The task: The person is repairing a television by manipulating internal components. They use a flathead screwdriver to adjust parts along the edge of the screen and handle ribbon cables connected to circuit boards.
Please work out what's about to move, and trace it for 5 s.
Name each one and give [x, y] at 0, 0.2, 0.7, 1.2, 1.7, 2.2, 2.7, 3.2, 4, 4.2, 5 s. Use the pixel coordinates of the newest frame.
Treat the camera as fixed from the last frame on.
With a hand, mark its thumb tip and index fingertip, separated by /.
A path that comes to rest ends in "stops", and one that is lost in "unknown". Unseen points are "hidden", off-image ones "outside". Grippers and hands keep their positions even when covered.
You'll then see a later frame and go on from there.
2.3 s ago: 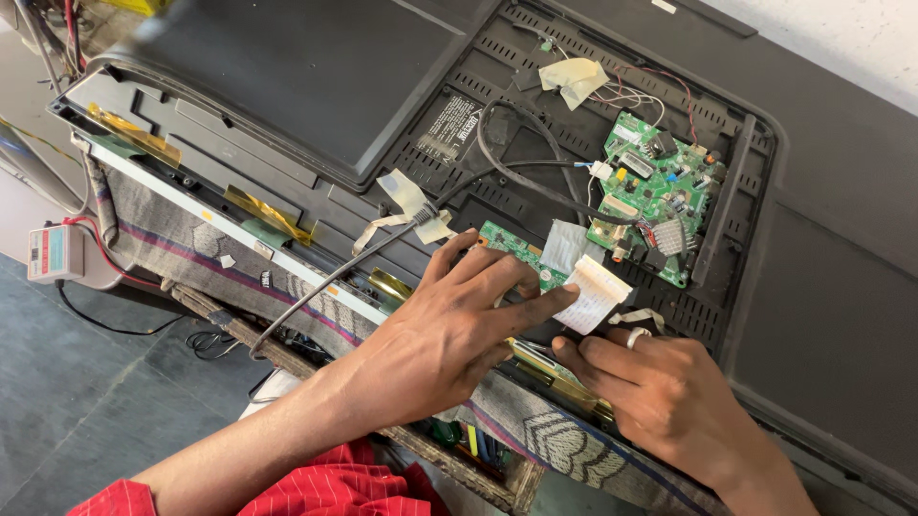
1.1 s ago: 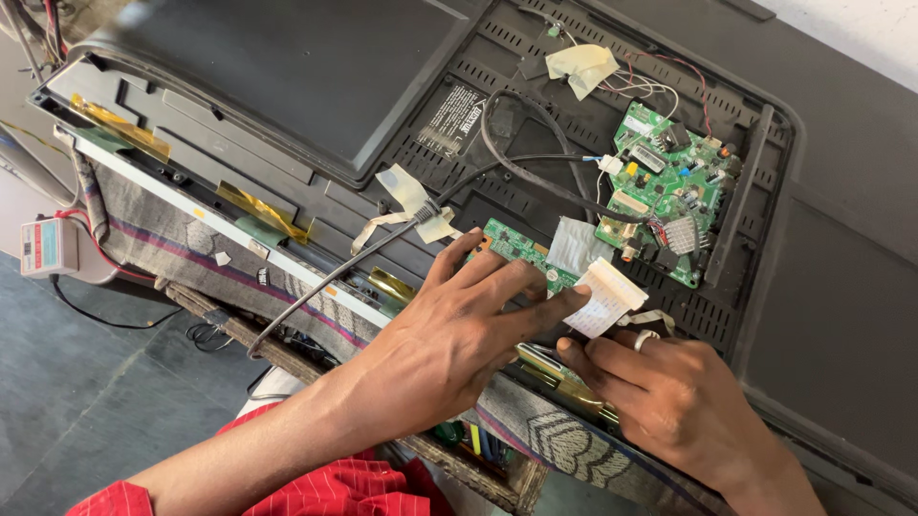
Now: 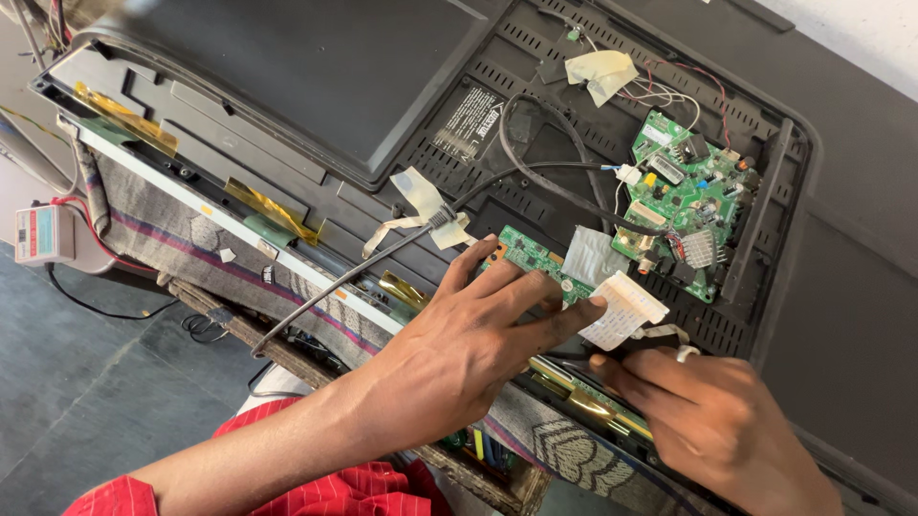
left hand: [498, 349]/[598, 301] [496, 351]/[599, 303] [499, 350]/[596, 304] [501, 351]/[596, 301] [501, 352]/[589, 298] [504, 353]/[589, 293] [503, 355]/[589, 292] [501, 353]/[588, 291] [500, 351]/[590, 289] [501, 351]/[588, 285] [501, 349]/[590, 294]
right hand: [638, 403]/[600, 361] [635, 396]/[595, 358] [605, 381]/[575, 353] [628, 401]/[573, 355] [627, 394]/[577, 357] [607, 389]/[566, 350] [636, 405]/[581, 360] [631, 406]/[577, 362] [620, 394]/[577, 364] [628, 404]/[577, 366] [643, 425]/[592, 366]

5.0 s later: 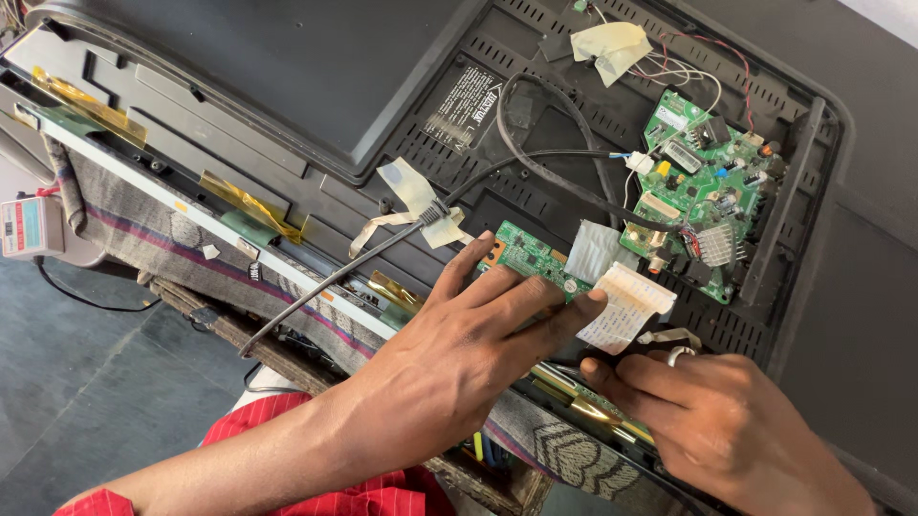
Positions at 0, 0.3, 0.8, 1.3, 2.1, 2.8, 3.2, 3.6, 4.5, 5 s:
flathead screwdriver: hidden hidden hidden hidden hidden [566, 359] [571, 361] [616, 391] [547, 376] [548, 372]
wide white ribbon cable with blue ends: [625, 308] [626, 309] [621, 306] [616, 305] [618, 306] [623, 308] [624, 310] [628, 316] [618, 345] [618, 316]
left hand: [498, 355]/[595, 298] [501, 358]/[596, 294] [505, 358]/[596, 291] [504, 359]/[593, 294] [508, 357]/[595, 292] [492, 360]/[596, 293] [491, 363]/[597, 291] [497, 355]/[601, 293] [503, 374]/[602, 315] [495, 366]/[621, 295]
right hand: [650, 429]/[596, 367] [646, 422]/[595, 371] [633, 405]/[585, 364] [621, 399]/[580, 359] [622, 395]/[591, 368] [645, 401]/[598, 367] [649, 396]/[608, 371] [672, 432]/[653, 391] [551, 394]/[564, 362] [547, 384]/[562, 369]

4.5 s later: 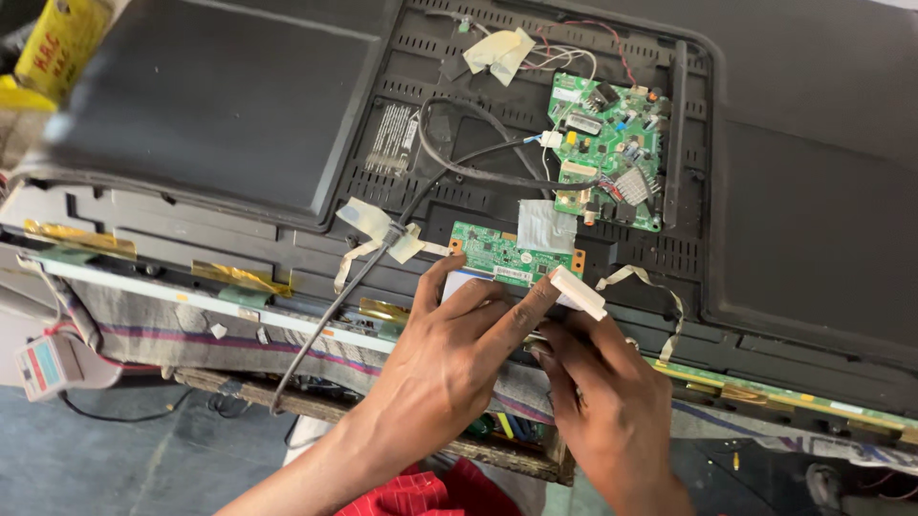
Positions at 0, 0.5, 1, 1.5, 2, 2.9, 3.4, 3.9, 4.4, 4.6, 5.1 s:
flathead screwdriver: [535, 340] [536, 337] [533, 337] [522, 337] [523, 337] [520, 340] [521, 341] [521, 341] [519, 343] [517, 345] [621, 361]
wide white ribbon cable with blue ends: [578, 292] [571, 269] [567, 267] [558, 329] stops
left hand: [494, 348]/[551, 271] [486, 344]/[559, 249] [489, 342]/[551, 249] [503, 345]/[502, 325] [496, 342]/[504, 326] [489, 351]/[504, 318] [490, 352]/[502, 322] [496, 358]/[509, 337] [503, 355]/[500, 334] [500, 353]/[506, 327] [527, 372]/[524, 341]
right hand: [544, 354]/[545, 323] [539, 347]/[547, 330] [540, 349]/[548, 334] [559, 369]/[555, 327] [556, 369]/[548, 321] [555, 375]/[550, 326] [553, 376]/[551, 331] [556, 378]/[551, 330] [554, 386]/[553, 332] [553, 387]/[553, 333] [640, 367]/[643, 333]

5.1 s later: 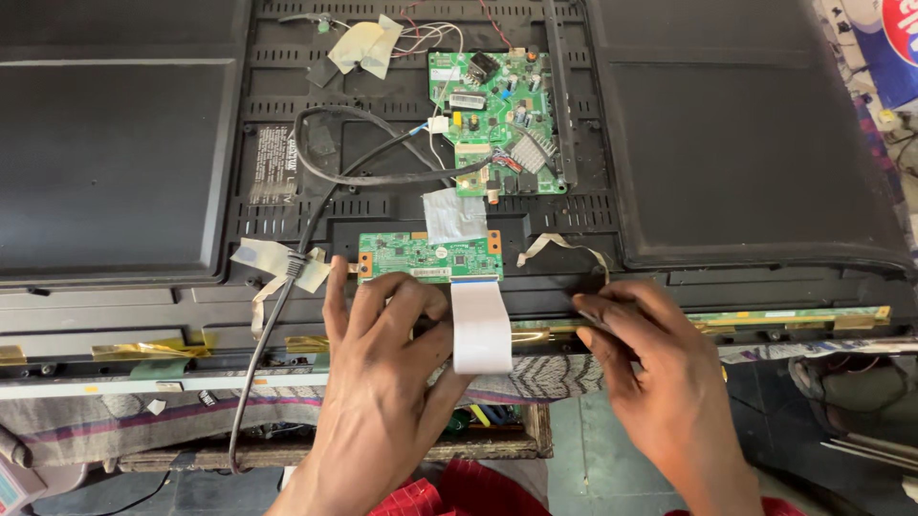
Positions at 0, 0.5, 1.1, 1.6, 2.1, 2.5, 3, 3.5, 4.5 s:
flathead screwdriver: [562, 330] [574, 343] [582, 338] [622, 355] [621, 331] [624, 327] [770, 330] hidden hidden
left hand: [467, 369]/[457, 338] [520, 360]/[533, 316] [534, 347]/[535, 316] [560, 359]/[581, 312] [578, 345]/[583, 319] [582, 339]/[589, 314] [580, 349]/[584, 312] [596, 355]/[594, 317] [595, 345]/[584, 318]
right hand: [582, 330]/[576, 297] [603, 352]/[582, 311] [611, 336]/[603, 309] [627, 342]/[624, 309] [635, 342]/[633, 315] [647, 358]/[635, 317] [761, 354]/[731, 289] [747, 328]/[707, 305] [723, 311]/[718, 315]

